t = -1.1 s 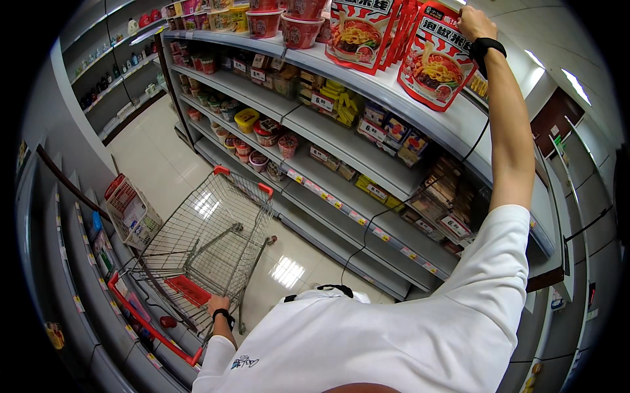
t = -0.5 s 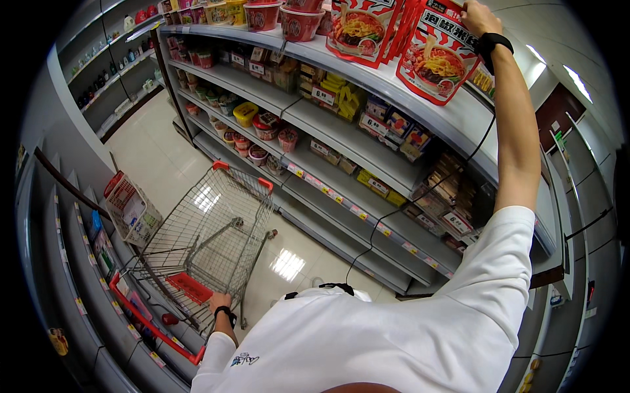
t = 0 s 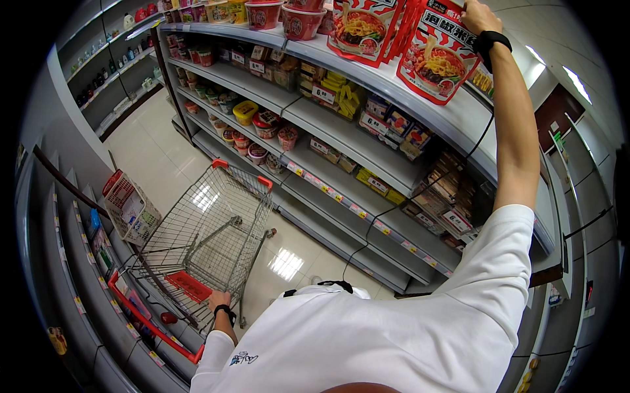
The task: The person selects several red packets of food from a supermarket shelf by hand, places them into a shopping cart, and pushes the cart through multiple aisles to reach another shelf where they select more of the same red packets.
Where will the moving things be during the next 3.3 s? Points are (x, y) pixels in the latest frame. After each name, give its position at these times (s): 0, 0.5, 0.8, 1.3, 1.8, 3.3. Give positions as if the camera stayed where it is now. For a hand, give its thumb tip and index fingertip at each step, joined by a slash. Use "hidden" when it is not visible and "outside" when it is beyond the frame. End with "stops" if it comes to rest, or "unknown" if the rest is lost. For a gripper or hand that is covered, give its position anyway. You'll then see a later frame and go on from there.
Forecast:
metal shopping cart with red handle: (203, 246) (202, 244) (202, 244) (200, 252) (195, 259) (201, 243)
left hand: (226, 293)/(220, 297) (226, 294)/(221, 296) (226, 293)/(221, 294) (232, 294)/(225, 295) (182, 329)/(172, 326) (230, 322)/(223, 324)
right hand: (467, 12)/(472, 14) (465, 13)/(472, 15) (464, 6)/(475, 7) (347, 152)/(353, 149) (238, 285)/(226, 271) (279, 295)/(273, 287)

